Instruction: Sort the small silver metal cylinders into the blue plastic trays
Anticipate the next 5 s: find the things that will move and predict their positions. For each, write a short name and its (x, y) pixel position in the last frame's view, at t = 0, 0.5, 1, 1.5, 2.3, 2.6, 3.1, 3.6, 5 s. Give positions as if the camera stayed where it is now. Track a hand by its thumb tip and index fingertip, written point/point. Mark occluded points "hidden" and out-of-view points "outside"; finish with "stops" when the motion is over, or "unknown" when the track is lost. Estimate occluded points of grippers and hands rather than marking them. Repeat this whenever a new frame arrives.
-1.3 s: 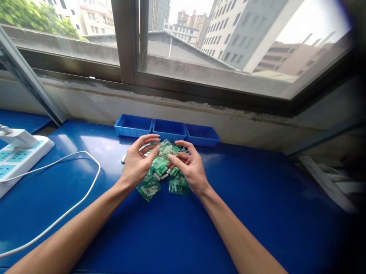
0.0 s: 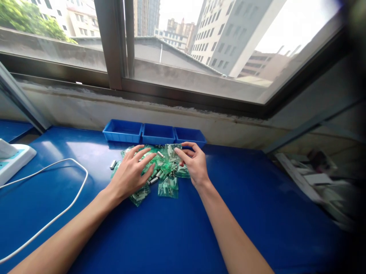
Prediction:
small green plastic bag: (173, 152) (190, 133) (182, 138) (182, 138) (182, 138) hidden hidden hidden hidden
small green plastic bag: (182, 171) (182, 171) (182, 171) (184, 165) (182, 151) (179, 146) (183, 138) stops
small green plastic bag: (168, 187) (168, 187) (168, 187) (168, 187) (168, 187) (168, 187) (168, 187) (168, 187) (175, 160)
left hand: (152, 165)/(157, 155) (156, 167)/(161, 155) (159, 162)/(161, 155) (162, 165)/(163, 151) (165, 168)/(167, 156) (165, 169)/(168, 156) (165, 170)/(168, 158) (162, 168)/(166, 157) (161, 165)/(166, 155)
right hand: (177, 149)/(181, 146) (192, 128)/(195, 130) (184, 145)/(182, 146) (180, 170)/(187, 162) (180, 153)/(185, 150) (181, 151)/(186, 141) (188, 134)/(191, 136) (172, 203)/(177, 178) (176, 164)/(176, 158)

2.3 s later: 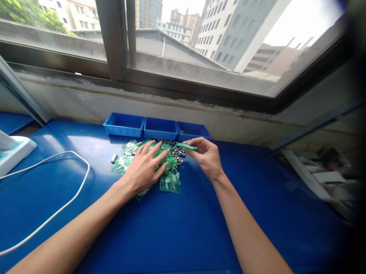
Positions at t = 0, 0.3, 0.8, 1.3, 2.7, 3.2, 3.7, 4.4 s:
small green plastic bag: (186, 145) (182, 140) (186, 132) (186, 132) (186, 132) (186, 132) (186, 132) hidden
small green plastic bag: (170, 182) (170, 182) (170, 182) (170, 182) (178, 154) (177, 147) (183, 145) (181, 141)
right hand: (184, 148)/(188, 145) (185, 145)/(189, 135) (192, 128)/(195, 130) (174, 198)/(180, 173) (179, 159)/(179, 153) (181, 148)/(183, 143) (189, 141)/(191, 141) (185, 144)/(188, 142)

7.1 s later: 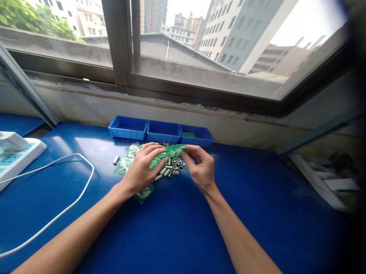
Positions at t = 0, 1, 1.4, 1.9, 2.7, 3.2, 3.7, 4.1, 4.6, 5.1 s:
small green plastic bag: (174, 151) (173, 149) (176, 149) (185, 145) (190, 134) (190, 134) (190, 134) (190, 134) (190, 134) hidden
small green plastic bag: hidden hidden hidden hidden (170, 150) (170, 154) (164, 153) (166, 152) (172, 152) (191, 134)
left hand: (166, 158)/(168, 152) (164, 161)/(167, 154) (165, 165)/(166, 157) (169, 172)/(167, 160) (166, 157)/(167, 155) (168, 155)/(162, 165) (163, 153)/(156, 166) (164, 153)/(160, 166) (159, 149)/(161, 150) (159, 156)/(161, 154)
right hand: (181, 153)/(181, 149) (182, 149)/(183, 149) (184, 148)/(185, 148) (192, 143)/(193, 144) (179, 152)/(176, 146) (172, 157)/(172, 159) (177, 156)/(172, 155) (179, 156)/(173, 155) (185, 150)/(180, 151) (198, 143)/(202, 129)

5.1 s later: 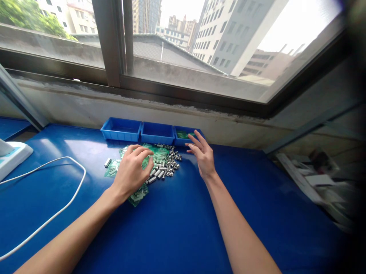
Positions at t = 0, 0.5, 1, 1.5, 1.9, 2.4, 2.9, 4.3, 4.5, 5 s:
small green plastic bag: (158, 153) (158, 153) (166, 152) (158, 153) (181, 134) (185, 135) (185, 135) (185, 135) (185, 135) hidden
small green plastic bag: hidden hidden hidden hidden (157, 157) (157, 157) (157, 157) (165, 151) (170, 148) (187, 135)
left hand: (152, 158)/(154, 156) (151, 160)/(153, 153) (157, 157)/(158, 152) (156, 151)/(152, 161) (154, 154)/(156, 147) (152, 160)/(150, 152) (154, 158)/(151, 154) (145, 142)/(159, 142) (152, 151)/(155, 148) (156, 162)/(155, 162)
right hand: (190, 144)/(194, 131) (168, 156)/(163, 147) (174, 151)/(175, 147) (168, 157)/(164, 153) (188, 143)/(185, 137) (177, 152)/(173, 152) (171, 155)/(167, 154) (176, 154)/(172, 153) (180, 151)/(177, 148) (188, 148)/(185, 137)

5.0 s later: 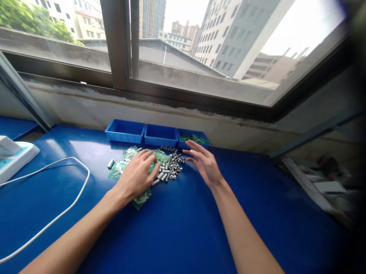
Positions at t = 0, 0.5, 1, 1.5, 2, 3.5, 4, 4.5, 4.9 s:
small green plastic bag: hidden (160, 156) (160, 156) (160, 156) (154, 152) (178, 147) (191, 138) stops
left hand: (160, 164)/(158, 164) (158, 165)/(159, 161) (155, 163)/(158, 160) (155, 163)/(155, 159) (153, 158)/(156, 152) (156, 161)/(159, 160) (159, 166)/(162, 163) (156, 162)/(158, 155) (156, 162)/(158, 155)
right hand: (192, 151)/(189, 140) (198, 150)/(202, 140) (198, 148)/(202, 137) (198, 145)/(196, 138) (176, 156)/(173, 153) (185, 150)/(183, 147) (187, 150)/(186, 142) (165, 161)/(165, 153) (164, 164)/(165, 153)

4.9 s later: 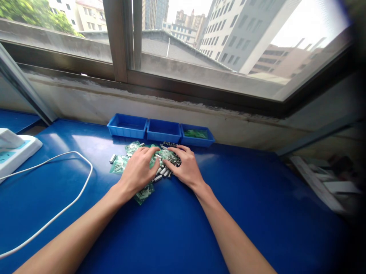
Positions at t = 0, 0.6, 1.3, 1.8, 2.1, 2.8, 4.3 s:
small green plastic bag: (165, 156) (171, 147) (165, 152) (175, 145) (195, 134) (195, 134) hidden
small green plastic bag: hidden hidden hidden hidden hidden (154, 156) (196, 133)
left hand: (158, 158)/(161, 151) (163, 154)/(162, 149) (164, 152)/(161, 149) (159, 149)/(159, 140) (160, 153)/(162, 146) (157, 158)/(158, 147) (159, 154)/(160, 152)
right hand: (166, 160)/(167, 149) (172, 153)/(179, 140) (169, 155)/(169, 152) (179, 148)/(182, 147) (193, 139)/(199, 135) (179, 150)/(178, 154) (190, 142)/(193, 135)

